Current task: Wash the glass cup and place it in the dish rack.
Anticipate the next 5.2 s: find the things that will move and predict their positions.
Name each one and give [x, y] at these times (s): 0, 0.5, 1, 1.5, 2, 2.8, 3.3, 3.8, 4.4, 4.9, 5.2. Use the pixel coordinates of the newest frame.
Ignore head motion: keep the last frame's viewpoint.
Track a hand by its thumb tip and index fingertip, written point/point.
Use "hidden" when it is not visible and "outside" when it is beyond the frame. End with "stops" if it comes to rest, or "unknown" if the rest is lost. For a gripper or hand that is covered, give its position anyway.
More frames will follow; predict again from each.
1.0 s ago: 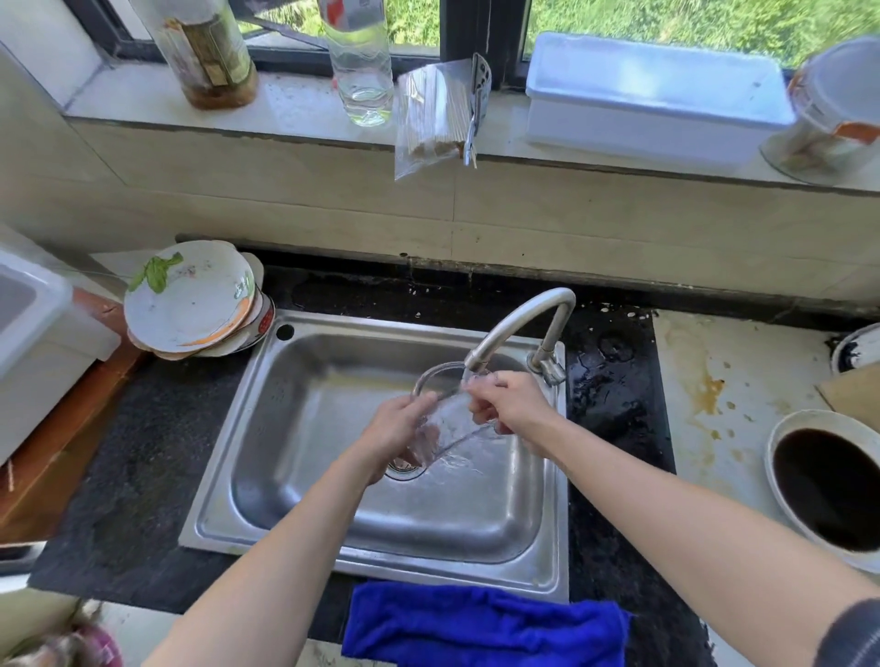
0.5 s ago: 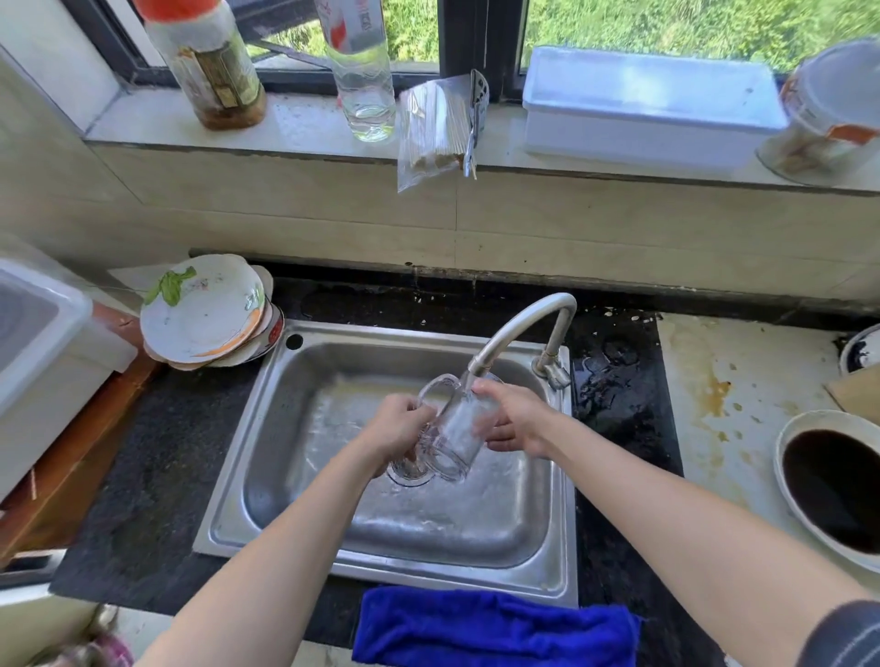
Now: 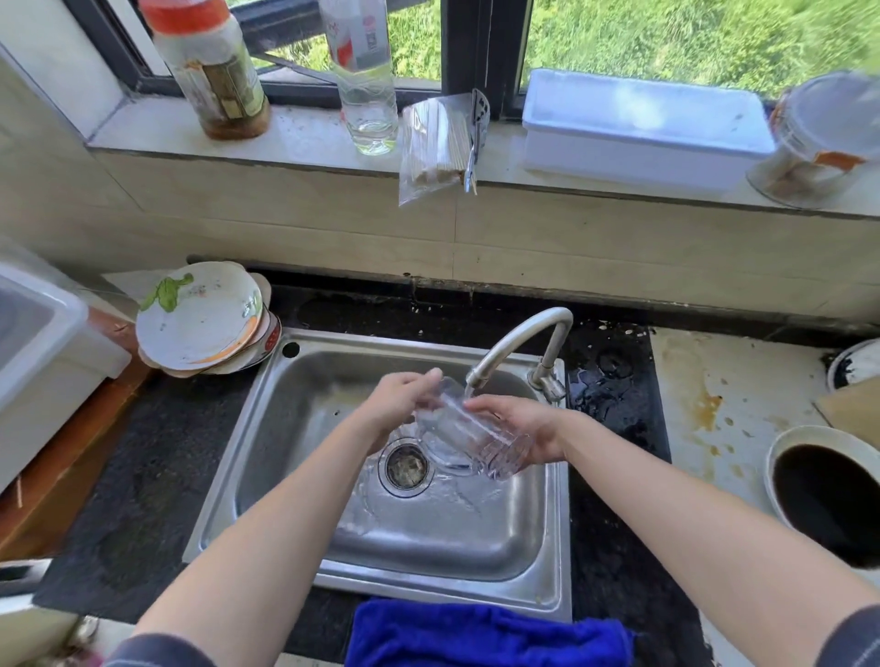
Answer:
clear glass mug: [470, 432] [471, 412] [459, 410] [452, 406] [467, 411] [464, 414] [463, 414] [454, 431] [458, 407] [479, 419] [472, 419]
left hand: [439, 375]/[441, 392] [443, 387]/[451, 405] [445, 416]/[456, 414] [432, 401]/[442, 402] [442, 395]/[460, 384] [448, 408]/[432, 380] [427, 420]/[442, 434] [447, 423]/[449, 431] [432, 395]/[446, 404] [494, 394]/[485, 391] [491, 390]/[480, 403]
right hand: [462, 406]/[460, 426] [472, 391]/[480, 373] [489, 368]/[474, 377] [460, 381]/[449, 378] [473, 374]/[473, 385] [454, 394]/[492, 387] [454, 372]/[503, 364] [487, 368]/[469, 380] [487, 405]/[488, 420] [519, 398]/[524, 417] [519, 389]/[517, 416]

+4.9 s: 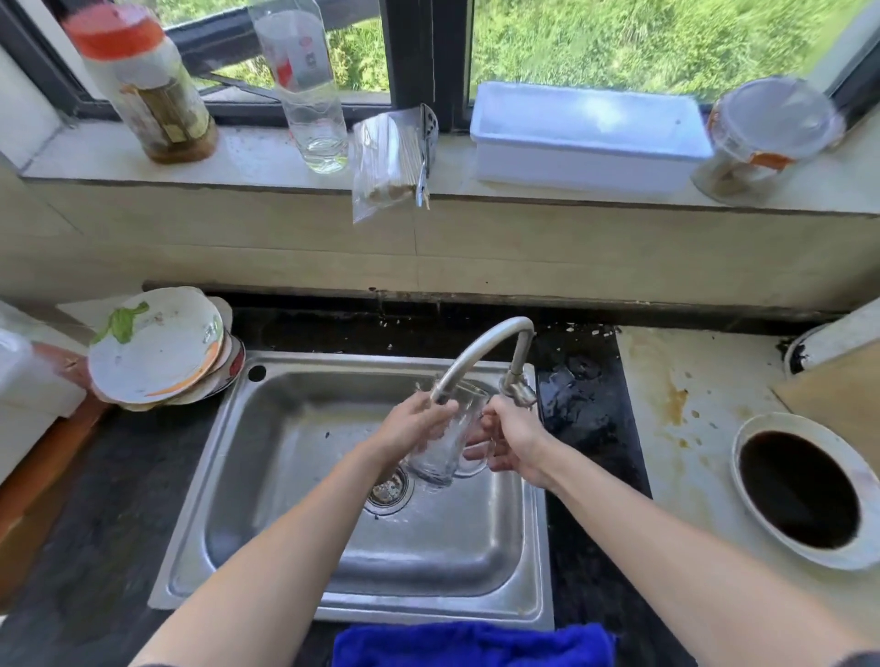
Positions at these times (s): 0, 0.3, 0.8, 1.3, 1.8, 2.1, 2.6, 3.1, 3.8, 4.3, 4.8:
clear glass mug: [448, 433] [442, 433] [442, 437] [437, 454] [444, 449] [505, 464] outside hidden hidden hidden hidden
left hand: [461, 407]/[454, 403] [460, 402]/[451, 415] [443, 398]/[453, 416] [443, 413]/[452, 444] [421, 441]/[425, 469] [422, 450]/[413, 462] [771, 660]/[751, 657] outside unknown
right hand: [487, 409]/[491, 428] [487, 399]/[486, 426] [514, 395]/[517, 390] [513, 401]/[505, 376] [479, 461]/[503, 474] [524, 484]/[531, 506] outside unknown

